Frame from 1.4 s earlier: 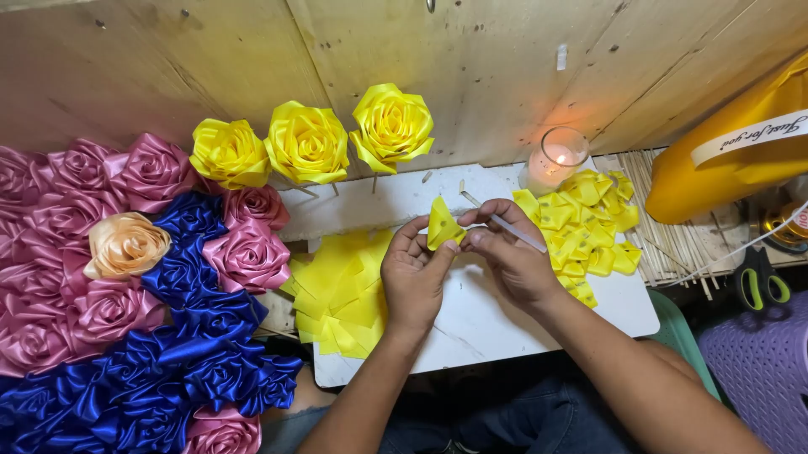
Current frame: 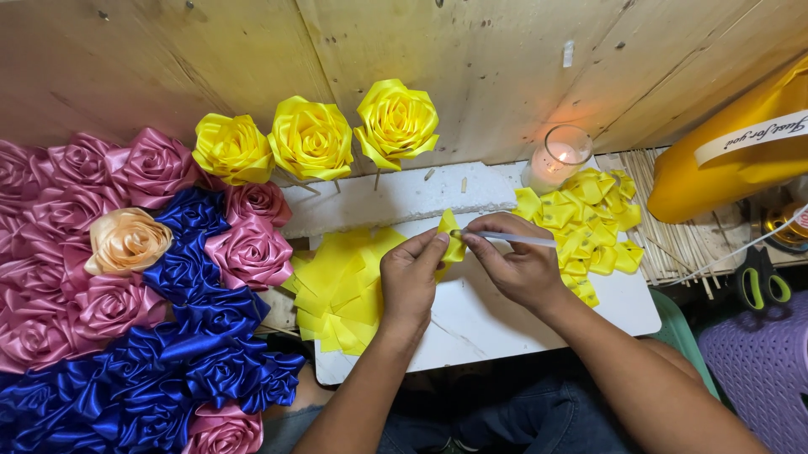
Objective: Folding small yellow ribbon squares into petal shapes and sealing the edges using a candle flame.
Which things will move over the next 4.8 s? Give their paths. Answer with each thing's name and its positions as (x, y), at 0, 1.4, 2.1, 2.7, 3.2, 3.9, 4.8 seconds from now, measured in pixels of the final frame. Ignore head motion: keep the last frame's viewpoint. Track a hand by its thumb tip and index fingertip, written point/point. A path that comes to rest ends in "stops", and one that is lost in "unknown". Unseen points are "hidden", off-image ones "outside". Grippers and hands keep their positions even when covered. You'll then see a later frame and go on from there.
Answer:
translucent glue stick: (508, 237) (522, 220) (520, 225) (517, 221) (512, 223) (505, 223) (530, 209)
yellow ribbon petal: (451, 238) (467, 258) (467, 261) (466, 260) (468, 261) (464, 255) (463, 249)
left hand: (445, 235)/(445, 227) (467, 249)/(467, 241) (464, 251)/(469, 238) (465, 244)/(467, 247) (465, 252)/(466, 247) (462, 246)/(464, 244) (452, 240)/(454, 237)
right hand: (469, 234)/(469, 228) (477, 241)/(489, 216) (475, 244)/(482, 219) (473, 245)/(484, 218) (472, 249)/(480, 218) (469, 252)/(482, 211) (501, 219)/(511, 194)

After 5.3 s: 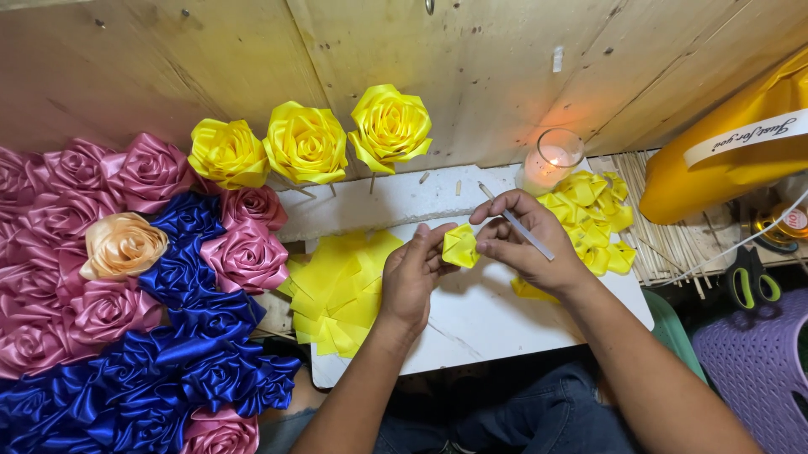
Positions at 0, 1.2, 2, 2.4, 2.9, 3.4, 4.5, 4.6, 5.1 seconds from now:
translucent glue stick: (516, 223) (522, 222) (626, 149) (614, 150) (614, 151) (621, 150) (492, 255) (502, 255) (489, 263)
yellow ribbon piece: hidden (464, 245) (463, 240) (464, 239) (464, 239) (465, 239) (450, 228) (448, 227) (452, 233)
left hand: (423, 227)/(453, 225) (459, 256)/(446, 220) (453, 251)/(453, 238) (452, 251)/(452, 238) (451, 251)/(453, 238) (452, 251)/(452, 238) (441, 241)/(438, 225) stops
right hand: (480, 249)/(495, 214) (486, 239)/(508, 210) (605, 144)/(602, 144) (603, 147)/(592, 149) (606, 148)/(592, 150) (612, 148)/(600, 148) (474, 257)/(464, 261) (480, 255)/(467, 263) (466, 261)/(461, 269)

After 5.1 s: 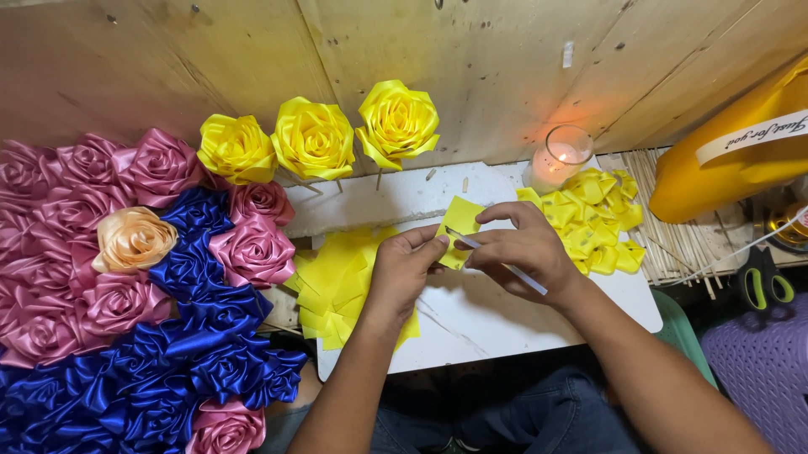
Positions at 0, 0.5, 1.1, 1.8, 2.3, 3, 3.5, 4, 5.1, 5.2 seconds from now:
translucent glue stick: (496, 260) (503, 245) (501, 248) (523, 224) (521, 218) (522, 217) (526, 216) (517, 215) (495, 263) (493, 263)
yellow ribbon piece: (460, 230) (463, 225) (467, 220) (461, 216) (468, 222) (470, 227) (468, 227) (450, 230) (430, 227) (431, 227)
left hand: (447, 238)/(448, 226) (449, 237)/(453, 230) (462, 242)/(460, 225) (456, 240)/(452, 223) (462, 243)/(457, 226) (457, 244)/(457, 237) (466, 244)/(437, 207) (442, 235)/(420, 204) (438, 236)/(388, 186) (438, 237)/(387, 188)
right hand: (473, 257)/(468, 265) (467, 243)/(475, 246) (467, 238)/(475, 246) (463, 245)/(511, 212) (467, 237)/(511, 201) (469, 240)/(511, 202) (481, 230)/(517, 201) (481, 225)/(505, 199) (469, 259)/(457, 259) (468, 259)/(456, 259)

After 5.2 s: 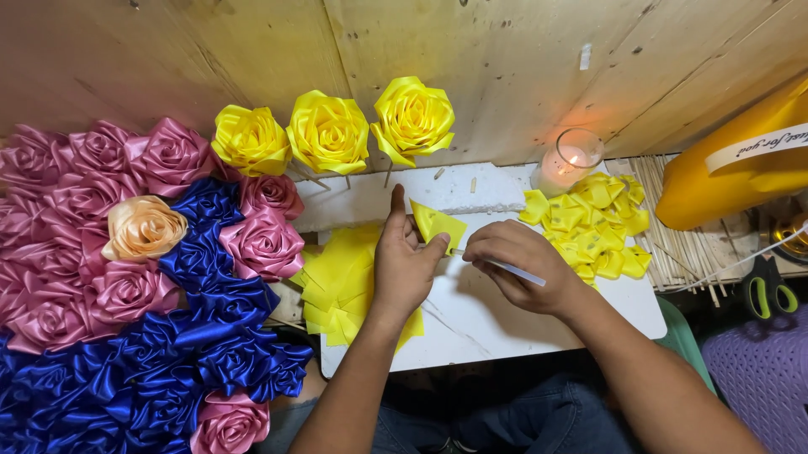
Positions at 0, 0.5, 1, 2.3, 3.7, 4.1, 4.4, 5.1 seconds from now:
translucent glue stick: (501, 265) (512, 260) (508, 243) (509, 238) (522, 231) (521, 234) (519, 235) (522, 227)
yellow ribbon piece: (438, 227) (444, 232) (448, 230) (447, 226) (462, 216) (462, 218) (458, 219) (464, 223)
left hand: (446, 237)/(396, 187) (453, 245)/(415, 201) (455, 242)/(430, 200) (459, 243)/(410, 191) (474, 236)/(465, 223) (464, 236)/(463, 232) (461, 236)/(460, 235) (467, 243)/(463, 243)
right hand: (475, 260)/(464, 260) (479, 258)/(477, 264) (475, 245)/(478, 243) (471, 244)/(487, 230) (476, 238)/(504, 217) (475, 238)/(505, 219) (474, 238)/(503, 219) (473, 238)/(502, 211)

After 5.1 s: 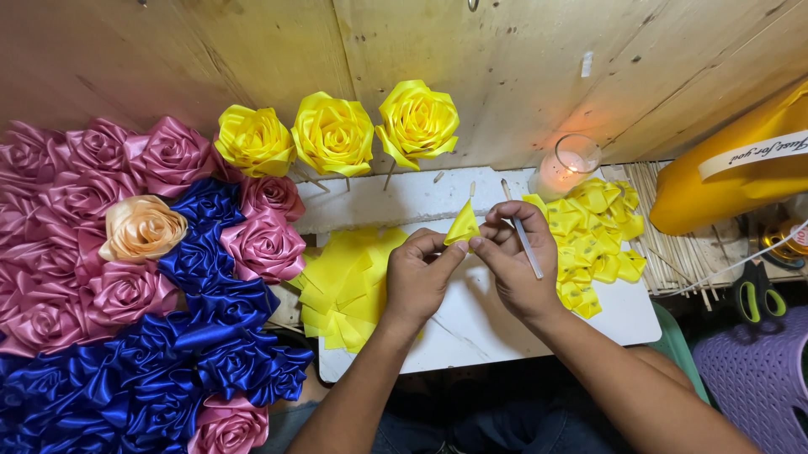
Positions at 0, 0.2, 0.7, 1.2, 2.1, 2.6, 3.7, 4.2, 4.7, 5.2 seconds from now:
translucent glue stick: (520, 230) (532, 222) (569, 203) (660, 150) (632, 154) (652, 152) (510, 238) (508, 240) (548, 211) (511, 219)
yellow ribbon piece: (463, 226) (472, 240) (461, 241) (462, 246) (460, 245) (457, 242) (457, 237) (457, 237) (452, 239) (474, 262)
left hand: (466, 245)/(462, 245) (470, 258)/(468, 252) (460, 237)/(463, 228) (461, 245)/(460, 224) (452, 239)/(457, 219) (443, 239)/(455, 218) (455, 244)/(452, 215) (453, 243)/(451, 215) (444, 241)/(441, 218) (467, 261)/(470, 240)
right hand: (472, 240)/(501, 214) (486, 233)/(513, 205) (551, 192)/(544, 177) (641, 145)/(649, 145) (610, 155)/(608, 153) (630, 148)/(632, 150) (478, 232)/(490, 237) (483, 233)/(489, 235) (524, 200)/(525, 197) (475, 242)/(490, 218)

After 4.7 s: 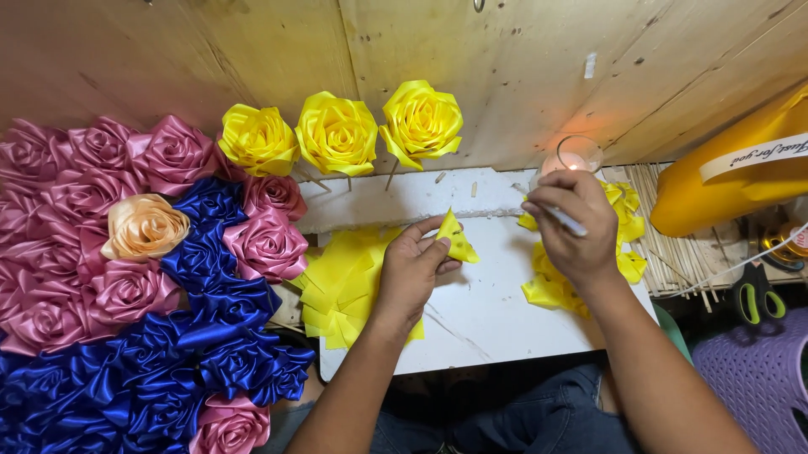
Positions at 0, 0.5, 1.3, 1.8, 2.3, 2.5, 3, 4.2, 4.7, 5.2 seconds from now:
translucent glue stick: (552, 211) (513, 218) (516, 218) (514, 221) (515, 216) (514, 224) (511, 227) (497, 225) stops
yellow ribbon piece: (454, 238) (477, 261) (473, 260) (475, 258) (474, 259) (474, 263) (474, 266) (465, 246) stops
left hand: (447, 240)/(444, 217) (470, 260)/(473, 240) (468, 248)/(472, 239) (465, 248)/(468, 236) (462, 249)/(469, 234) (463, 251)/(472, 237) (462, 252)/(473, 239) (455, 233)/(456, 231) (459, 234)/(460, 234) (461, 240)/(462, 236)
right hand: (527, 199)/(529, 196) (478, 242)/(493, 218) (481, 241)/(495, 218) (481, 245)/(493, 222) (499, 217)/(494, 214) (487, 231)/(486, 221) (477, 249)/(483, 227) (471, 249)/(481, 221) stops

